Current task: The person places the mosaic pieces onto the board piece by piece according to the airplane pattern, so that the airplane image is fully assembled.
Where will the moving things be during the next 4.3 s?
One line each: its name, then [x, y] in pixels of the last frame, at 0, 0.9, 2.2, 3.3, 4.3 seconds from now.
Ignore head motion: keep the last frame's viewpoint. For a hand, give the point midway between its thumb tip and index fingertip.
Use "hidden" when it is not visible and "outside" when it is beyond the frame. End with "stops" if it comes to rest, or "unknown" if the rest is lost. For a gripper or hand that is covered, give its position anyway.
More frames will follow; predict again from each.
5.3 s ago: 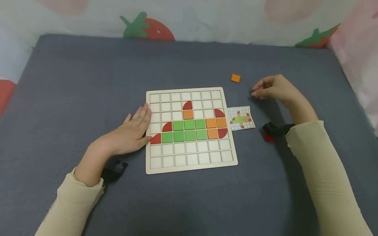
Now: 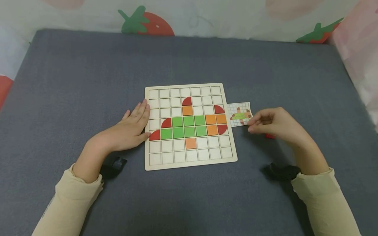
red quarter-circle tile: [269, 136] [268, 135] [241, 132] [197, 153] hidden
right hand: [242, 128] [261, 136] [235, 131] [193, 148] unknown

